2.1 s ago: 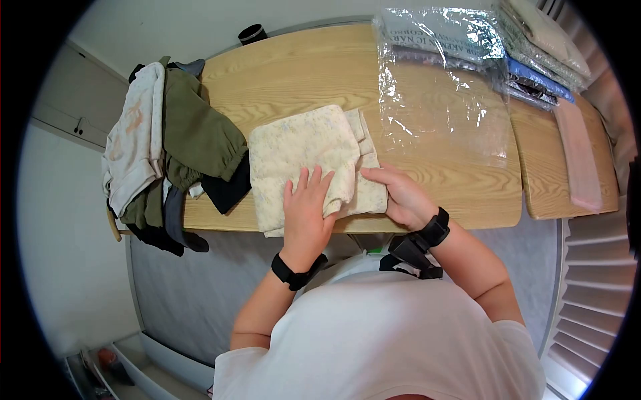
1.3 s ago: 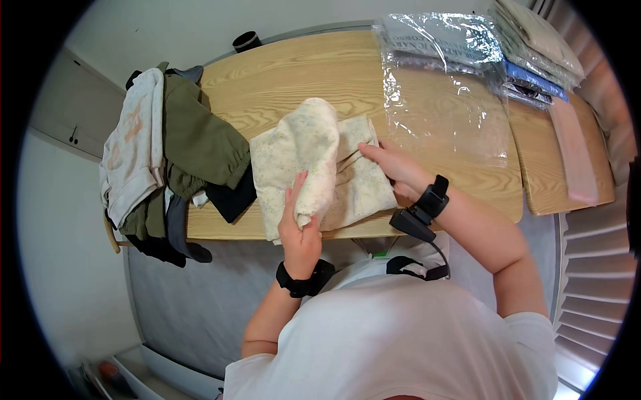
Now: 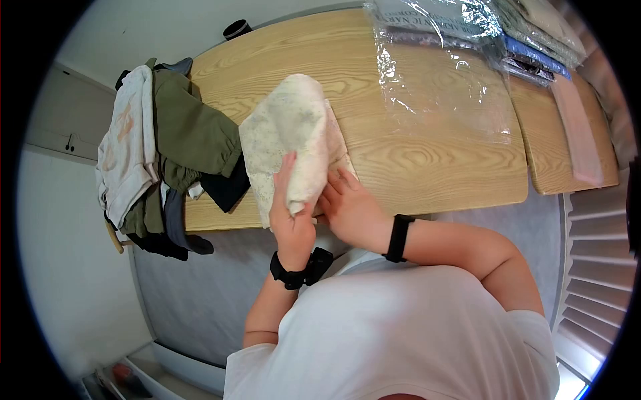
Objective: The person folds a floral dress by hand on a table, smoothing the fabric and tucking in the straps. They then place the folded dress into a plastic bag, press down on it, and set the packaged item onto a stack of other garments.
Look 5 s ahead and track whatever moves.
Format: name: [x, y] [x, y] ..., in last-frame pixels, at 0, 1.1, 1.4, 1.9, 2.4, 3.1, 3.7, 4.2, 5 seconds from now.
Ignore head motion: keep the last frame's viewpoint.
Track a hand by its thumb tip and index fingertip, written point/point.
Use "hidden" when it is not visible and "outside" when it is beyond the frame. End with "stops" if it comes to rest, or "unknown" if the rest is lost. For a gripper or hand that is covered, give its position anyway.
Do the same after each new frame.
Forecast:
cream floral dress: [295, 150] [300, 154] [300, 156] [290, 159] [309, 158] [316, 149] [310, 150] [304, 153] [311, 150]
left hand: [301, 192]/[288, 161] [339, 206]/[310, 173] [342, 204]/[338, 170] [333, 235]/[317, 190] [274, 235]/[249, 211] [304, 206]/[309, 165] [322, 212]/[329, 174] [315, 208]/[319, 177] [329, 226]/[336, 186]
right hand: [323, 218]/[313, 185] [330, 123]/[318, 125] [335, 131]/[341, 135] [301, 143]/[289, 135] [357, 189]/[329, 190] [339, 179]/[333, 168] [373, 180]/[372, 162] [361, 143]/[332, 119] [381, 126]/[371, 102]

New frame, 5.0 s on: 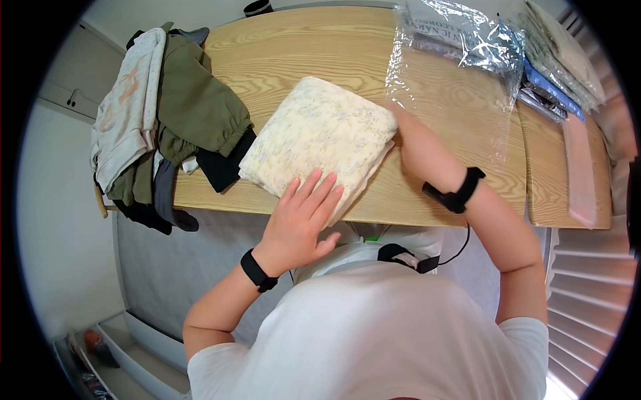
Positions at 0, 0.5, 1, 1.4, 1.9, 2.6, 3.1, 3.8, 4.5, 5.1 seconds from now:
cream floral dress: [319, 143] [316, 145] [303, 145] [383, 127] [393, 158] [550, 201] [530, 175] [504, 172] [407, 191] [414, 144]
clear plastic bag: [454, 82] [454, 82] [454, 82] [454, 82] [454, 82] [458, 76] [347, 98] [363, 105] [340, 87] [325, 87]
left hand: [325, 223]/[340, 185] [324, 223]/[340, 189] [326, 230]/[337, 209] [287, 177]/[250, 82] [347, 78]/[359, 74] [413, 135]/[415, 109] [332, 205]/[312, 169] [333, 175]/[335, 144] [329, 156]/[332, 110] [332, 178]/[354, 129]
right hand: [394, 131]/[388, 106] [366, 137]/[355, 135] [331, 166]/[327, 137] [439, 153]/[432, 111] [439, 173]/[420, 133] [550, 241]/[539, 217] [536, 214]/[525, 193] [525, 210]/[503, 186] [448, 200]/[424, 179] [442, 154]/[427, 143]

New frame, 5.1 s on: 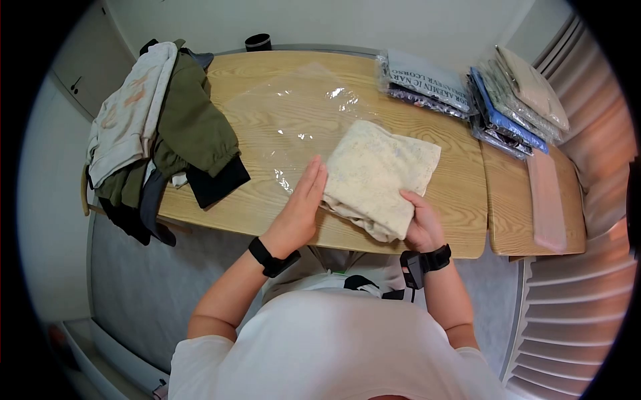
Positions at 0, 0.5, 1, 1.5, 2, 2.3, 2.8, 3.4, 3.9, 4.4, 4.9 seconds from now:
cream floral dress: [379, 180] [363, 173] [346, 164] [319, 132] [288, 90] [290, 88] [325, 105] [329, 105] [330, 105] [324, 107] [325, 107]
clear plastic bag: [306, 125] [298, 131] [304, 128] [305, 124] [301, 109] [303, 113] [330, 141] [335, 137] [337, 143] stops
left hand: [304, 204]/[326, 162] [303, 198]/[315, 162] [351, 230]/[343, 197] [344, 233]/[328, 197] [345, 229]/[330, 197] [344, 233]/[333, 200] [301, 257]/[304, 238] [289, 180]/[289, 191] [272, 169]/[278, 195] [273, 172]/[279, 195] [273, 177]/[280, 199]
right hand: [402, 189]/[390, 180] [379, 183]/[368, 173] [368, 180]/[357, 168] [331, 148]/[319, 140] [296, 97]/[288, 96] [299, 95]/[294, 92] [328, 120]/[329, 114] [331, 119]/[330, 112] [372, 118]/[378, 114] [371, 110]/[371, 118] [366, 119]/[373, 116]

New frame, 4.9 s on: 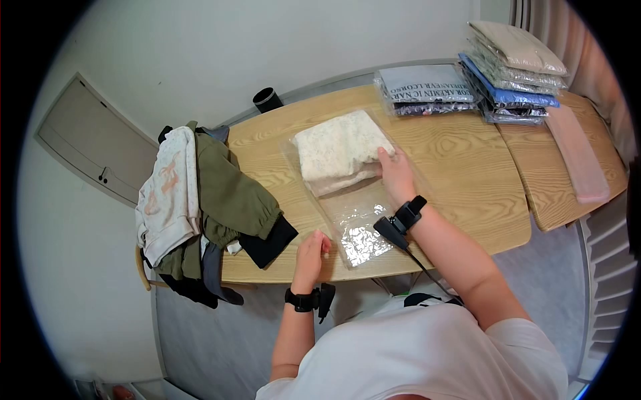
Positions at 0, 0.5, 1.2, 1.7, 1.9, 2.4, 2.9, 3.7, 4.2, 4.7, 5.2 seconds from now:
cream floral dress: [342, 151] [342, 151] [339, 147] [336, 158] [340, 157] [342, 167] [387, 194] [401, 199] [401, 202] [398, 200] [396, 200]
clear plastic bag: [357, 184] [355, 186] [358, 184] [349, 187] [353, 185] [351, 186] [391, 206] [408, 200] [402, 205] [399, 204] [395, 208]
left hand: [315, 228]/[327, 245] [314, 228]/[327, 243] [322, 231]/[332, 244] [332, 238]/[337, 248] [330, 238]/[338, 249] [328, 239]/[338, 252] [301, 184]/[300, 193] [355, 138]/[352, 147] [340, 139]/[335, 139] [324, 146]/[316, 148] [371, 249]/[370, 270]
right hand: [381, 149]/[387, 143] [373, 151]/[377, 160] [365, 133]/[366, 136] [358, 178]/[357, 177] [373, 150]/[377, 154] [374, 170]/[375, 176] [431, 197]/[423, 197] [434, 210]/[428, 194] [436, 212]/[432, 195] [431, 210]/[426, 194] [427, 205]/[417, 200]

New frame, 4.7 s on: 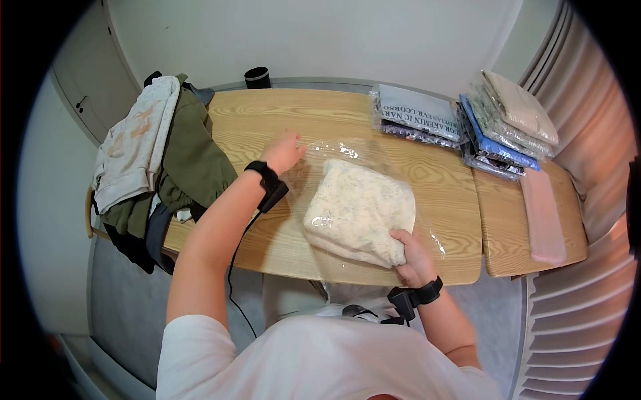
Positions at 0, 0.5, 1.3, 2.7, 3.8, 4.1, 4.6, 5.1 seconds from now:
cream floral dress: [361, 211] [360, 211] [371, 189] [374, 201] [366, 201] [357, 196] [345, 166] [343, 169]
clear plastic bag: [361, 215] [356, 218] [377, 214] [371, 212] [363, 214] [363, 211] [350, 208] [344, 211]
left hand: [304, 138]/[295, 138] [324, 251]/[318, 273] [348, 267]/[344, 287] [293, 146]/[303, 160] [331, 278]/[325, 287] [327, 280]/[322, 287] [313, 280]/[302, 285] [261, 233]/[262, 244]
right hand: [391, 229]/[389, 213] [389, 223]/[379, 216] [371, 210]/[360, 206] [403, 213]/[397, 201] [429, 208]/[408, 199] [386, 211]/[372, 212] [352, 184]/[352, 181] [397, 311]/[375, 302]

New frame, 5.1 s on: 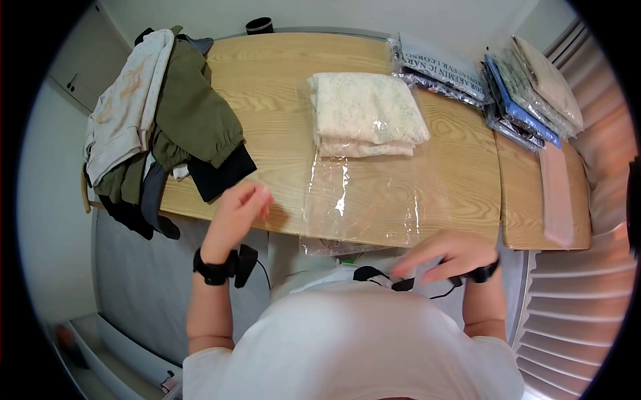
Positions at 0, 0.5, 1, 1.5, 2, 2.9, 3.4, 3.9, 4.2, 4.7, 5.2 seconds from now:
cream floral dress: [367, 114] [370, 113] [369, 118] [365, 136] [365, 136] [364, 179] [364, 180] [360, 185] [363, 183] [360, 176] [356, 172]
clear plastic bag: [367, 162] [367, 160] [366, 165] [363, 186] [361, 180] [369, 184] [359, 186] [364, 187] [367, 186] [361, 178] [357, 175]
left hand: [269, 188]/[270, 201] [309, 130]/[309, 146] [295, 130]/[295, 139] [281, 201]/[302, 163] [300, 206]/[317, 184] [282, 190]/[290, 207] [287, 226]/[287, 224] [279, 199]/[284, 216] [280, 199]/[288, 215] [352, 215]/[361, 172] [351, 221]/[357, 173]
right hand: [424, 282]/[400, 270] [444, 156]/[437, 165] [441, 170]/[439, 176] [440, 207]/[437, 171] [420, 210]/[409, 199] [439, 209]/[429, 223] [447, 207]/[432, 220] [441, 209]/[429, 224] [382, 237]/[385, 210] [370, 214]/[367, 182] [369, 217]/[363, 182]

